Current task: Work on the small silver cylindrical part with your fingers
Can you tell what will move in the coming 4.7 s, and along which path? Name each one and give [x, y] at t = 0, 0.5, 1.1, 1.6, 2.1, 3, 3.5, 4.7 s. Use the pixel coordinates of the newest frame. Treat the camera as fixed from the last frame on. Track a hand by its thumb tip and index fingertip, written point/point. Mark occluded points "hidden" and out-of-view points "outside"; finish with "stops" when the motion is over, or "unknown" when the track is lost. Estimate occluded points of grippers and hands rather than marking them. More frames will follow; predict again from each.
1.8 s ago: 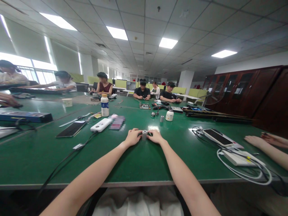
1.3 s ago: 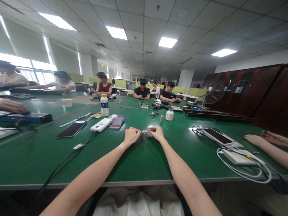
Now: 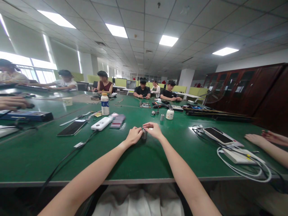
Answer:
left hand: [144, 133]/[143, 130] [147, 134]/[144, 137] [148, 135]/[144, 137] [148, 135]/[143, 137] [148, 135]/[147, 132] stops
right hand: [143, 128]/[142, 126] [145, 123]/[144, 122] [145, 130]/[144, 123] [148, 125]/[149, 119] unknown

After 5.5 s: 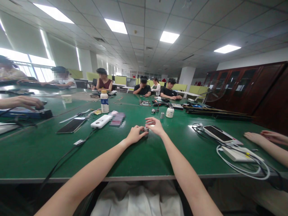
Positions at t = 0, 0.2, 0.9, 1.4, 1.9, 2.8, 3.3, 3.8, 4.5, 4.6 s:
right hand: [146, 127]/[145, 120] [146, 127]/[144, 121] [146, 127]/[145, 121] [149, 122]/[150, 117] unknown

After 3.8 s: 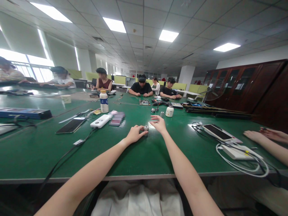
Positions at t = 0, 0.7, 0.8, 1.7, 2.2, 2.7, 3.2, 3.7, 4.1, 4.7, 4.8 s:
right hand: [149, 121]/[150, 118] [152, 122]/[152, 120] [151, 121]/[151, 119] [144, 127]/[145, 121] [145, 127]/[144, 121] [145, 127]/[144, 121] [145, 127]/[143, 121] [149, 120]/[149, 118] [151, 124]/[151, 123] [145, 126]/[145, 120] [145, 126]/[145, 120]

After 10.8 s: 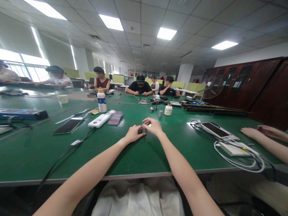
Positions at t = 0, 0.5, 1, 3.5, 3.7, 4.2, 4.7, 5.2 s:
right hand: [144, 126]/[142, 123] [145, 125]/[143, 121] [150, 124]/[150, 123] unknown

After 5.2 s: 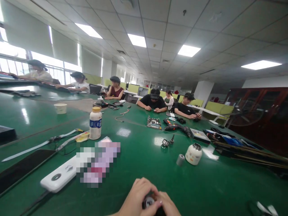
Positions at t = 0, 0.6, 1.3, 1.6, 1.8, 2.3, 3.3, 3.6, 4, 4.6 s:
small silver metal cylinder: [149, 204] [151, 179] [155, 177] [157, 177] [157, 177] stops
left hand: [159, 203]/[158, 200] [155, 175]/[152, 178] [156, 172]/[157, 173] [159, 173]/[161, 173] [158, 174]/[162, 172] [153, 168]/[154, 166] [159, 175]/[161, 174] [158, 174]/[159, 174] [158, 174]/[159, 174] [158, 176]/[163, 173]
right hand: [148, 215]/[145, 206] [146, 190]/[149, 181] [151, 184]/[153, 176] [154, 184]/[155, 177] [153, 184]/[154, 176] [154, 185]/[155, 176] [153, 186]/[154, 176] [153, 186]/[153, 176] [153, 186]/[153, 177] [156, 185]/[156, 175]

